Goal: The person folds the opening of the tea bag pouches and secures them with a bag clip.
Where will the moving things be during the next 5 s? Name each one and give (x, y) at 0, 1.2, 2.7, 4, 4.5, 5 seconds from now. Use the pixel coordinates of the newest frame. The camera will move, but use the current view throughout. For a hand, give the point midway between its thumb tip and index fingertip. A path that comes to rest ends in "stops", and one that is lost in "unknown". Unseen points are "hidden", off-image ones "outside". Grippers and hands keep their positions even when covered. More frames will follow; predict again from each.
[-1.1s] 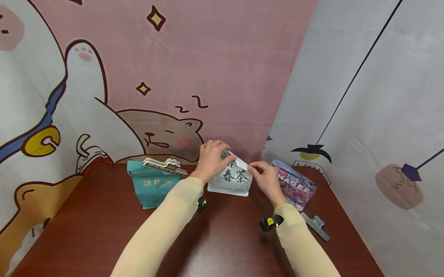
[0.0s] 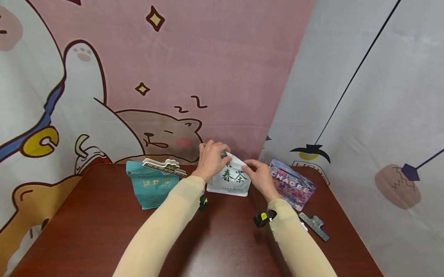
right hand: (248, 165) (244, 164) (251, 170) (255, 171) (262, 177) (268, 184)

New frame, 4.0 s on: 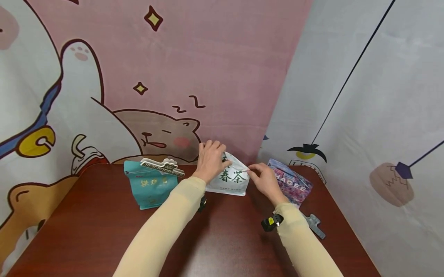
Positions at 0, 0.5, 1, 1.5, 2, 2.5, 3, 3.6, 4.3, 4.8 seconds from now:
right hand: (253, 171) (259, 177) (266, 183) (272, 189) (282, 201) (293, 213) (299, 219) (302, 224) stops

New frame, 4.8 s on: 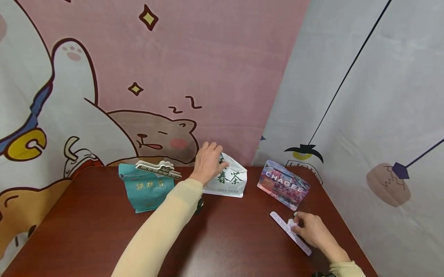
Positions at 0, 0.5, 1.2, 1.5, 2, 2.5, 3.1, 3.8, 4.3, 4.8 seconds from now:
lilac bag clip: (292, 232) (291, 225) (286, 212) (283, 209) (276, 197) (270, 188) (265, 181) (261, 177) (257, 173) (253, 170)
right hand: (299, 227) (296, 219) (291, 210) (289, 206) (284, 196) (279, 187) (274, 180) (270, 174) (266, 171) (263, 168)

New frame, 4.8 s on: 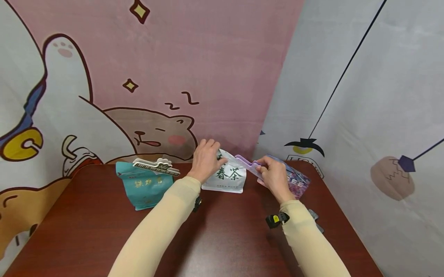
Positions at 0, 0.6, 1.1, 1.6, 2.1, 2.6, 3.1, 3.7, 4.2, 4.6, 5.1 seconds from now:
lilac bag clip: (251, 167) (247, 165) (243, 162) (239, 160) (237, 158) stops
right hand: (262, 164) (259, 162) (255, 160) (250, 157) (247, 156) (245, 154) (244, 154) (243, 153) (242, 152) (242, 152) (247, 154)

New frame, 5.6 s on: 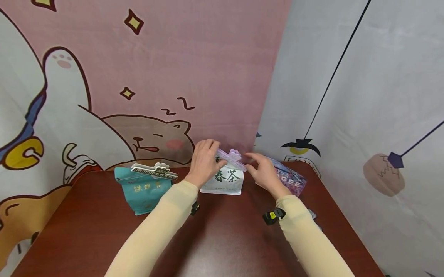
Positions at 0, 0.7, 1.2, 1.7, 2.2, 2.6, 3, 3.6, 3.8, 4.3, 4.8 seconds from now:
left hand: (228, 154) (235, 158) (242, 162) (251, 166) (258, 169) (267, 170) (278, 171) (287, 173) stops
right hand: (251, 160) (262, 168) (277, 171) (288, 175) (298, 175) (304, 175) (306, 175) (306, 179) stops

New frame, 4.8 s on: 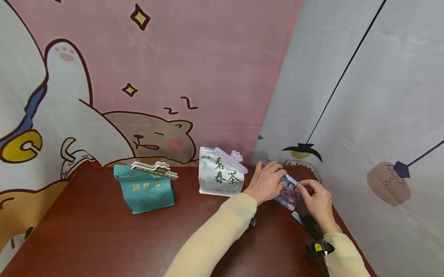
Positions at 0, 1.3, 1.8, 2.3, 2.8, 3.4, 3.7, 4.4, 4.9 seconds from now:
right hand: (305, 185) (299, 187) (298, 187) (300, 188) (300, 189) (299, 189) (299, 188) (313, 189) (313, 204)

